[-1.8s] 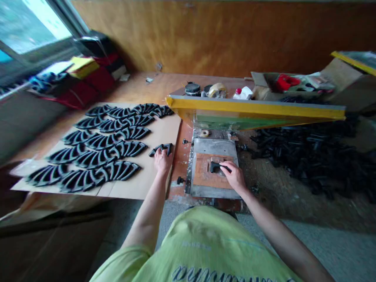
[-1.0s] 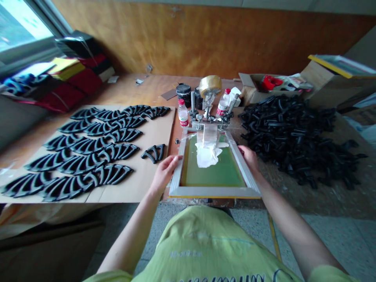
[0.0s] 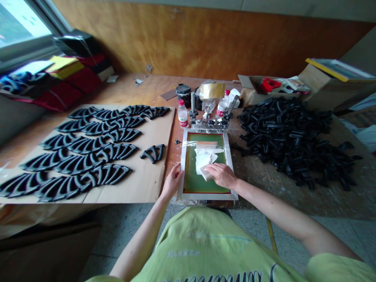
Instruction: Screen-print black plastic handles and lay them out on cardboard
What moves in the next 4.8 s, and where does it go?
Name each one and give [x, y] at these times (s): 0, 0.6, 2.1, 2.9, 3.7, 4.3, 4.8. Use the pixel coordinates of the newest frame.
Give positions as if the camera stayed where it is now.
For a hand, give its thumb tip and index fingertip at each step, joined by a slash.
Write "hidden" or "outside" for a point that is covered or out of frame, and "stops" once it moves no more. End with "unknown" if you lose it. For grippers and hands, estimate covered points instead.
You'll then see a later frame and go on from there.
yellow-edged screen printing frame: [207, 164] [221, 140] [231, 118] [212, 164] [206, 164] [208, 164] [226, 111]
squeegee: [209, 171] [209, 122] [209, 122] [209, 122] [211, 164] [208, 141] hidden
black plastic handle: hidden [210, 164] [143, 159] stops
black plastic handle: hidden hidden [246, 146] hidden hidden hidden [209, 163]
left hand: [184, 171]/[181, 164] [166, 131]/[177, 134] [152, 157]/[151, 163] [176, 159]/[181, 159] [182, 171]/[181, 166] [182, 168]/[179, 160] [168, 116]/[178, 119]
right hand: [211, 170]/[205, 170] [231, 139]/[231, 141] [245, 147]/[248, 139] [237, 151]/[232, 151] [214, 168]/[210, 170] [211, 144]/[208, 130] [214, 164]/[219, 164]

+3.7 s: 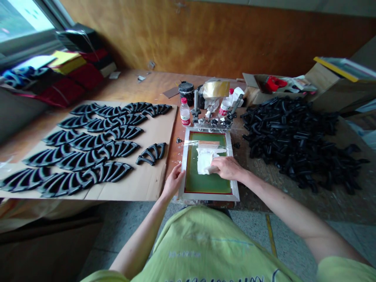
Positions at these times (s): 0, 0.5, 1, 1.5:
yellow-edged screen printing frame: [208, 164] [210, 164] [231, 110] [223, 113]
squeegee: [214, 165] [212, 142] hidden hidden
black plastic handle: hidden hidden [211, 164] [200, 165]
left hand: [184, 171]/[182, 165] [184, 168]/[181, 160] [171, 115]/[181, 118] [208, 171]/[209, 171]
right hand: [216, 169]/[212, 171] [214, 144]/[211, 130] [216, 165]/[221, 165] [205, 171]/[207, 174]

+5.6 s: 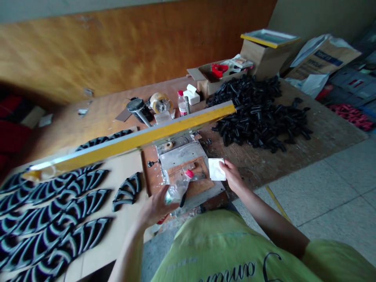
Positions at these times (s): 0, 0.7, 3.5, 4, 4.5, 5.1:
clear bottle with red cap: hidden [202, 176] [133, 184] [136, 156] [138, 134] [138, 134]
folded white tissue: [217, 169] [218, 180] [209, 177] [216, 175] [214, 171] [201, 168]
black plastic handle: [183, 200] [183, 200] [183, 200] [183, 200] [183, 200] [187, 185]
right hand: [218, 162]/[217, 164] [222, 168]/[217, 172] [210, 166]/[207, 168] [218, 164]/[215, 167] [214, 164]/[214, 165] [202, 172]/[201, 172]

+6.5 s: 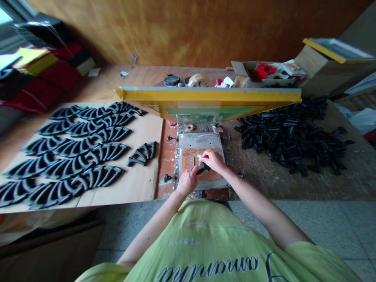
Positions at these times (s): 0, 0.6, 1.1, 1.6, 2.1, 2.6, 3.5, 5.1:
folded white tissue: [201, 158] [218, 160] [235, 123] [218, 117] [217, 117] [217, 117] [217, 117] hidden
black plastic handle: [201, 168] [202, 167] [197, 167] [217, 160] [239, 140] [239, 143] hidden hidden
left hand: [198, 174]/[199, 173] [197, 174]/[199, 172] [196, 172]/[194, 174] [218, 165]/[214, 167] [238, 146]/[236, 145] [236, 149]/[234, 147] [230, 157]/[228, 155] [179, 168]/[179, 167]
right hand: [201, 161]/[204, 161] [214, 156]/[217, 158] [238, 120]/[238, 123] [227, 117]/[225, 114] [239, 122]/[240, 114] [243, 136]/[242, 131] [275, 145]/[275, 142] [256, 141]/[258, 141]

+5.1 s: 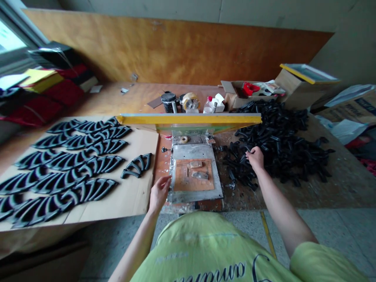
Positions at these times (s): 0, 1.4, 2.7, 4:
yellow-edged screen printing frame: [189, 124] [189, 124] [191, 171] [192, 173]
squeegee: [196, 118] [196, 118] [196, 118] [191, 161]
black plastic handle: [249, 154] [190, 170] hidden hidden
left hand: [172, 179]/[172, 178] [157, 149]/[159, 147] [149, 167]/[159, 166] [169, 182]/[168, 177]
right hand: [245, 151]/[247, 151] [195, 173]/[189, 171] unknown

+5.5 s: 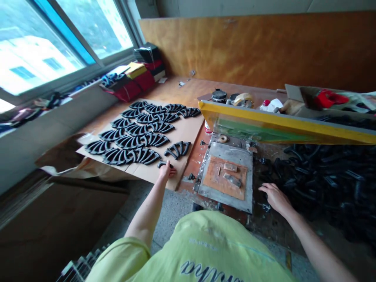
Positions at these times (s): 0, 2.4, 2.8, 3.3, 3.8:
yellow-edged screen printing frame: [276, 128] [276, 128] [276, 128] [276, 128] [235, 171]
black plastic handle: [176, 150] [183, 118] [185, 120] hidden hidden
black plastic handle: [171, 153] [179, 119] [181, 120] hidden hidden
black plastic handle: [164, 164] [176, 121] [177, 122] hidden hidden
black plastic handle: [182, 148] [188, 117] [190, 119] hidden hidden
black plastic handle: [187, 147] [193, 118] [195, 120] hidden hidden
left hand: [169, 160]/[174, 167] [195, 130]/[191, 124] [199, 147]/[197, 146] [201, 127]/[202, 128] [202, 150]/[206, 155]
right hand: [272, 194]/[259, 191] [263, 182]/[257, 175] [239, 177]/[229, 170] [224, 175]/[221, 166] [261, 167]/[257, 167]

